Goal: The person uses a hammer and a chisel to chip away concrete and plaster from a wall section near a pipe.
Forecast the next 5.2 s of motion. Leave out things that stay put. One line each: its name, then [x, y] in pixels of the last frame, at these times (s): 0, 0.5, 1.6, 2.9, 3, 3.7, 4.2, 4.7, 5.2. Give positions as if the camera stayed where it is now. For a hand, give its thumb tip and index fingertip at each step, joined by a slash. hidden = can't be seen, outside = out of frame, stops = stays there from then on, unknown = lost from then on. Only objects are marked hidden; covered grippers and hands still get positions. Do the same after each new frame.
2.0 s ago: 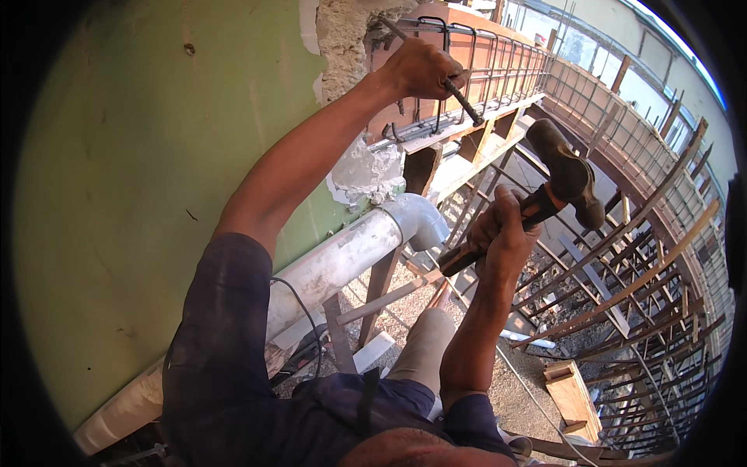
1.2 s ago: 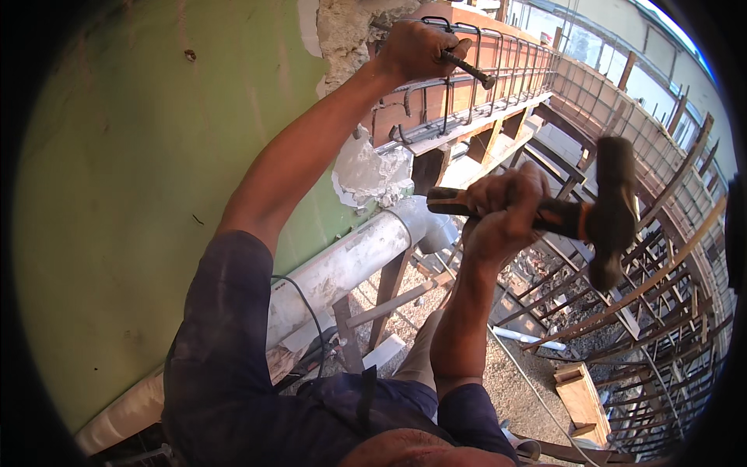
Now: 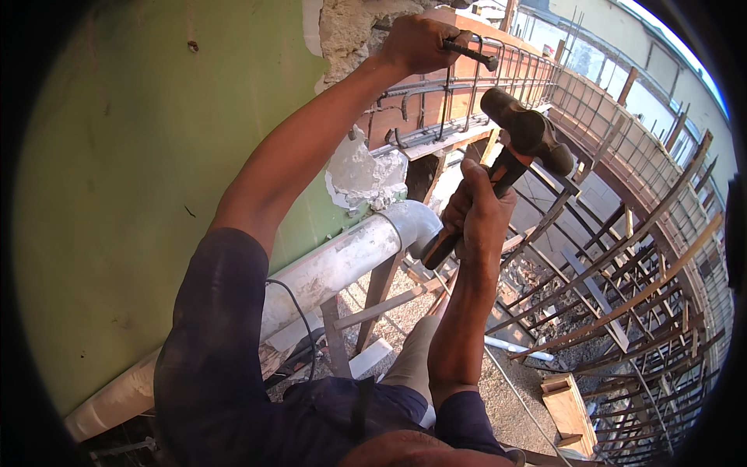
ball-peen hammer with black and orange handle: [507, 170] [518, 152] [602, 255] [651, 294] [531, 157] [507, 170] [496, 160] [501, 144] [548, 171]
steel chisel: [439, 43] [442, 53] [437, 58] [443, 43] [450, 46] [441, 48] stops
right hand: [475, 156]/[481, 187] [525, 155]/[516, 189] [586, 220]/[563, 247] [675, 256]/[639, 269] [529, 159]/[517, 188] [479, 154]/[485, 186] [469, 143]/[476, 174] [491, 130]/[493, 163] [524, 147]/[516, 176]

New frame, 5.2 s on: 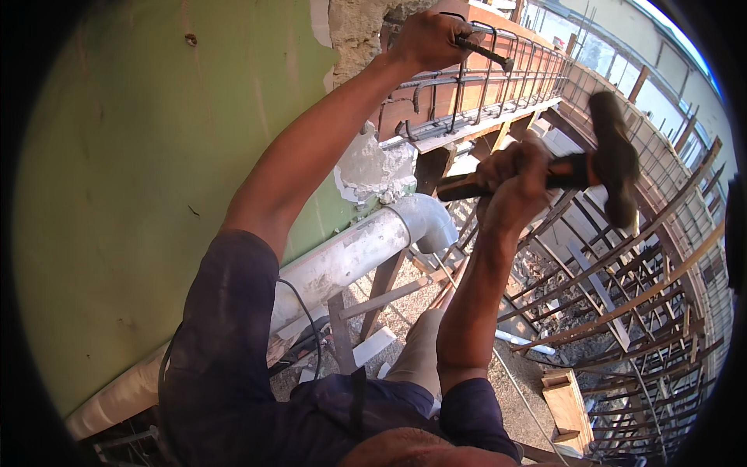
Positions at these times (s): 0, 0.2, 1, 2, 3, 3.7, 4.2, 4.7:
ball-peen hammer with black and orange handle: [560, 173] [525, 178] [660, 266] [677, 284] [571, 191] [493, 286] [442, 340] [443, 337]
steel chisel: [451, 41] [437, 47] [448, 32] [442, 33] [429, 24] [499, 92] [503, 114] [464, 64]
left hand: [474, 43]/[459, 44] [468, 48]/[458, 45] [474, 34]/[460, 34] [458, 37]/[452, 36] [449, 32]/[441, 29] [546, 114]/[511, 99] [544, 149]/[513, 131] [505, 91]/[471, 76]
right hand: [536, 147]/[527, 177] [502, 160]/[505, 195] [662, 194]/[629, 217] [692, 255]/[664, 276] [545, 161]/[539, 195] [471, 272]/[470, 292] [428, 348]/[431, 347] [430, 351]/[436, 349]

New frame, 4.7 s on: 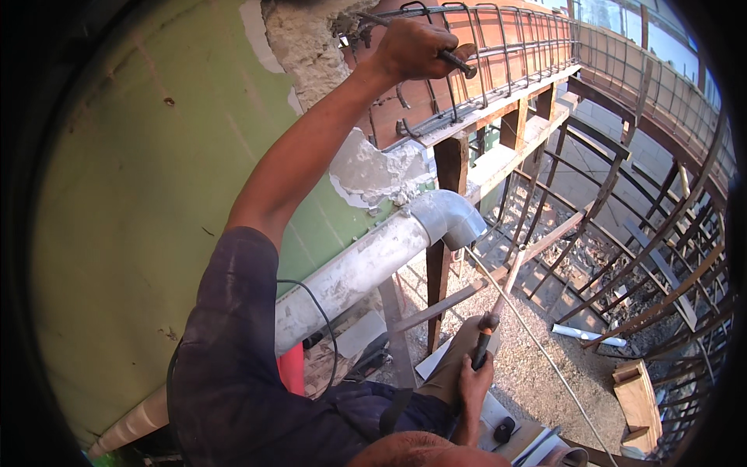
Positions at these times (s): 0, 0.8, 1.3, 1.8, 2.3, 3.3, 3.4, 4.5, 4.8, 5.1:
ball-peen hammer with black and orange handle: [483, 341] [513, 303] [522, 158] [494, 144] [499, 125] [655, 305] [655, 306] [632, 312] [486, 166] [671, 308]
steel chisel: [420, 43] [416, 38] [417, 34] [410, 39] [421, 25] [429, 18] [429, 16] [407, 33] [401, 34] [407, 32]
left hand: [472, 55]/[433, 54] [472, 39]/[440, 50] [467, 30]/[439, 41] [463, 41]/[436, 49] [462, 21]/[432, 35] [483, 14]/[450, 26] [482, 13]/[450, 25] [460, 25]/[425, 39] [459, 32]/[426, 42] [461, 32]/[424, 43]
right hand: [468, 357]/[477, 354] [502, 305]/[501, 313] [488, 150]/[492, 186] [464, 150]/[471, 181] [500, 146]/[499, 181] [629, 246]/[602, 281] [628, 245]/[601, 281] [617, 247]/[576, 278] [449, 164]/[455, 197] [674, 241]/[622, 282]

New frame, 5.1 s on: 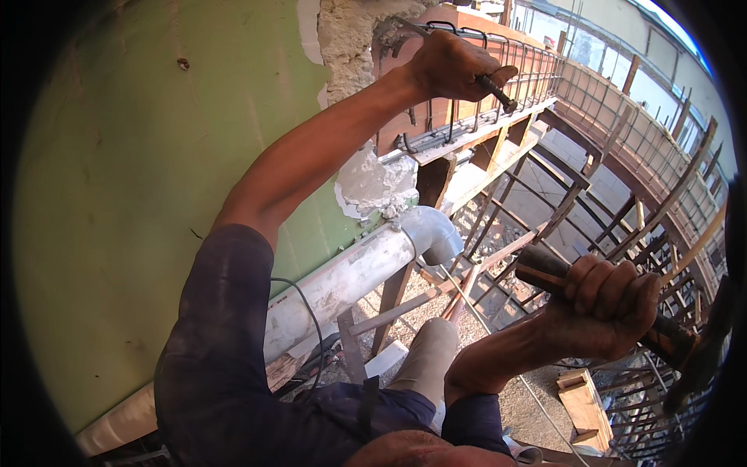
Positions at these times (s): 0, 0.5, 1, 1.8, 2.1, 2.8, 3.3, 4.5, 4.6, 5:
ball-peen hammer with black and orange handle: [648, 327] [637, 335] [635, 320] [583, 280] [630, 304] [669, 351] [554, 254] [504, 194] [565, 231] [514, 173]
steel chisel: [458, 62] [451, 57] [450, 60] [455, 53] [450, 54] [451, 53] [443, 56] [433, 59] [442, 55] [444, 56]
left hand: [510, 80]/[470, 77] [501, 68]/[465, 71] [500, 73]/[463, 74] [507, 69]/[468, 71] [497, 66]/[461, 69] [501, 66]/[467, 66] [493, 72]/[459, 73] [481, 65]/[452, 67] [484, 61]/[455, 64] [490, 65]/[462, 65]
right hand: [652, 288]/[617, 311] [638, 298]/[603, 313] [612, 268]/[587, 300] [575, 246]/[551, 270] [596, 259]/[577, 294] [688, 333]/[656, 345] [507, 231]/[504, 265] [476, 183]/[479, 215] [532, 209]/[524, 244] [479, 168]/[487, 200]

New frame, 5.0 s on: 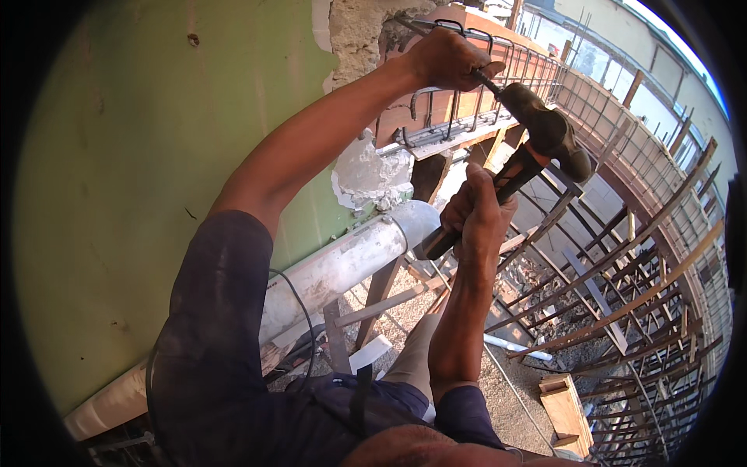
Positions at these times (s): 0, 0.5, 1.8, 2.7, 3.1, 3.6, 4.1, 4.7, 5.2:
ball-peen hammer with black and orange handle: [514, 175] [534, 159] [585, 277] [406, 332] [399, 334] [427, 339] [450, 349] [573, 387] [607, 369]
steel chisel: [453, 56] [462, 49] [451, 57] [506, 226] [437, 258] [445, 232] [452, 150] [433, 137] [431, 135]
left hand: [497, 69]/[469, 67] [503, 63]/[471, 63] [493, 66]/[462, 67] [531, 238]/[490, 248] [465, 259]/[438, 272] [493, 250]/[457, 245] [508, 167]/[482, 159] [476, 150]/[468, 148] [472, 150]/[465, 145]
right hand: [480, 168]/[485, 200] [535, 173]/[519, 205] [552, 205]/[533, 235] [390, 339]/[394, 351] [386, 343]/[390, 352] [413, 344]/[414, 345] [431, 346]/[427, 361] [556, 356]/[530, 362] [588, 333]/[563, 350]

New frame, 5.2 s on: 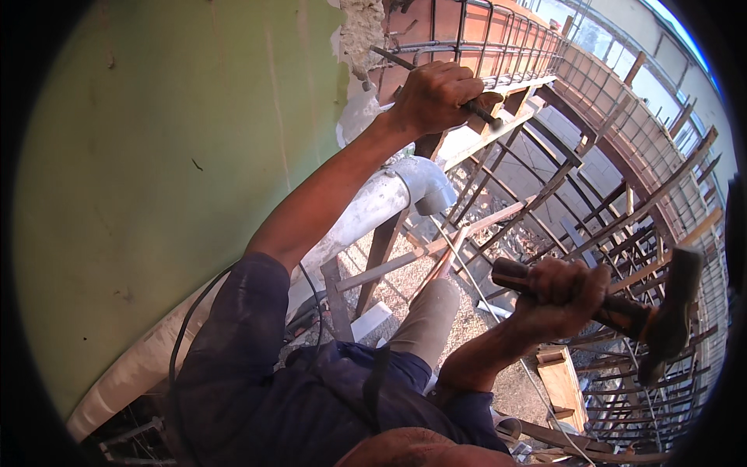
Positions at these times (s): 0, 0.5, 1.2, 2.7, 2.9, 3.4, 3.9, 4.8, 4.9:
ball-peen hammer with black and orange handle: [615, 311] [579, 276] [637, 337] [424, 304] [431, 296] [447, 306] [446, 305] [442, 320] [441, 320]
steel chisel: [439, 85] [436, 89] [449, 77] hidden [478, 227] [499, 270] [473, 256] [451, 207] [460, 207]
left hand: [478, 101]/[472, 95] [479, 103]/[468, 97] [504, 85]/[476, 81] [465, 106]/[435, 132] [522, 176]/[497, 195] [552, 222]/[532, 237] [526, 210]/[506, 217] [480, 183]/[452, 210] [498, 194]/[465, 219]
right hand: [595, 273]/[572, 290] [556, 253]/[544, 276] [646, 309]/[613, 327] [411, 315]/[409, 324] [413, 309]/[411, 314] [426, 311]/[422, 319] [425, 312]/[421, 321] [427, 320]/[426, 334] [427, 320]/[428, 333]

